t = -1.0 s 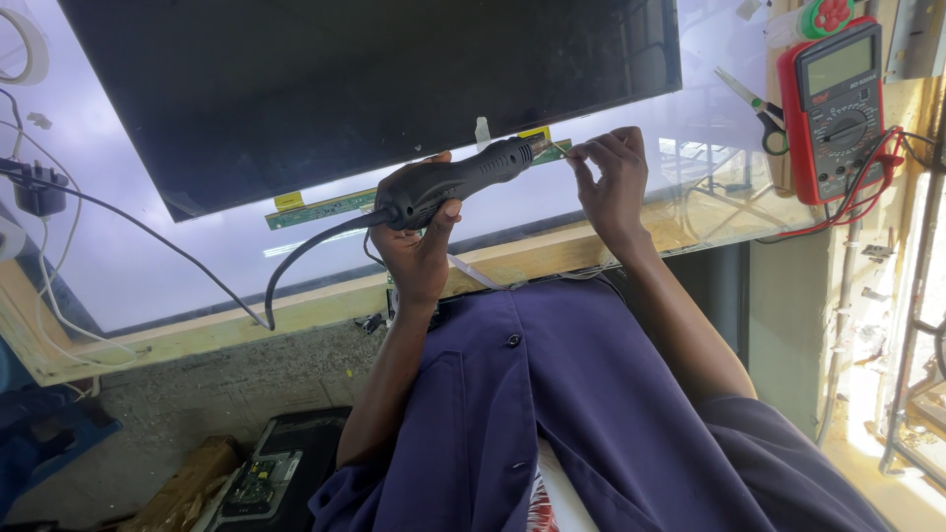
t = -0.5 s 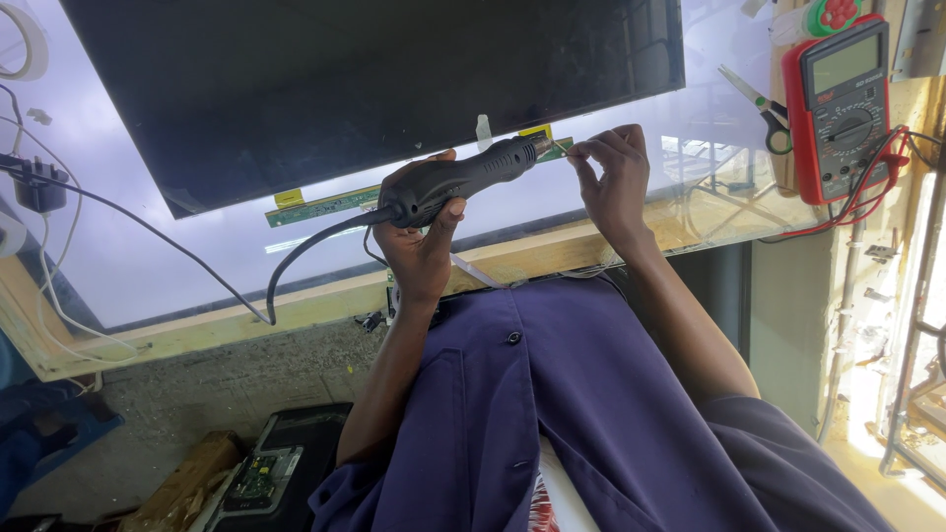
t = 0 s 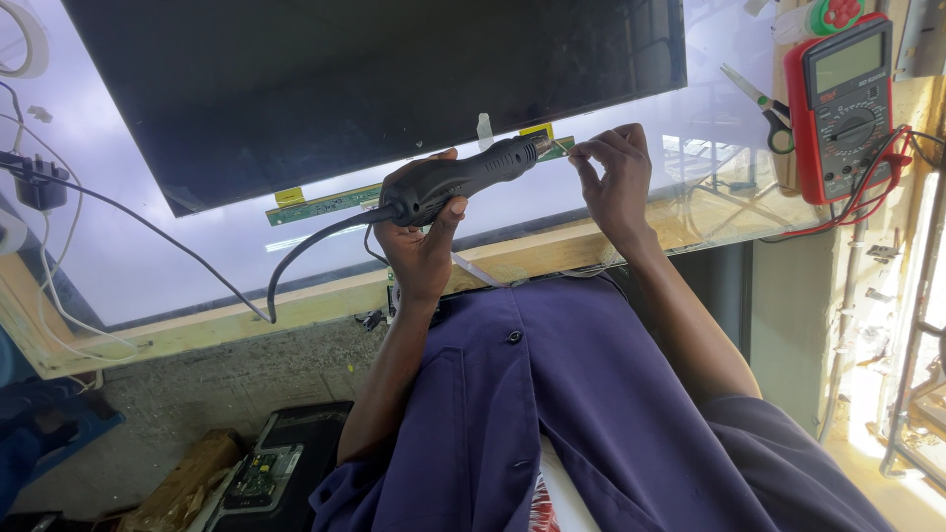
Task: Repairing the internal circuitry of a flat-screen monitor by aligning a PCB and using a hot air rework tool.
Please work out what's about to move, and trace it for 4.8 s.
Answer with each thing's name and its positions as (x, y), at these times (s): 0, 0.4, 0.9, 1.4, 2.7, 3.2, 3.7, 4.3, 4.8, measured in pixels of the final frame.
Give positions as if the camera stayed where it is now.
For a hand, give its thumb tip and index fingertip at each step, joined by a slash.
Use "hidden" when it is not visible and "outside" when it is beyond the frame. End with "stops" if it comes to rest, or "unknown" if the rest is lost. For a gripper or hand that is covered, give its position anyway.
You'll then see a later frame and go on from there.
left hand: (462, 196)/(436, 164) (462, 195)/(436, 165) (461, 195)/(437, 167) (460, 198)/(437, 169) (458, 201)/(431, 168) (456, 197)/(437, 177) (456, 194)/(444, 184) stops

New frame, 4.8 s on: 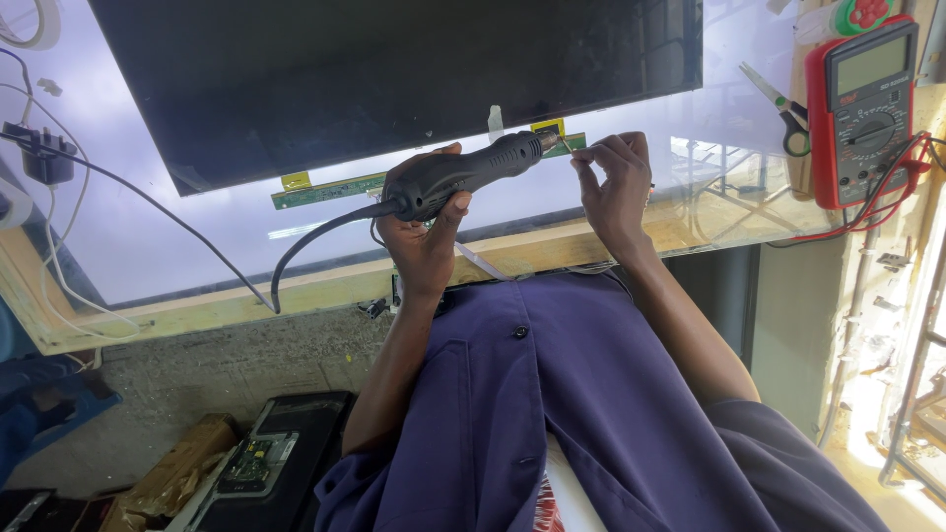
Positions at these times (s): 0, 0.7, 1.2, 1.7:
left hand: (468, 182)/(457, 172) (468, 185)/(447, 164) (469, 189)/(440, 157) (466, 194)/(436, 158)

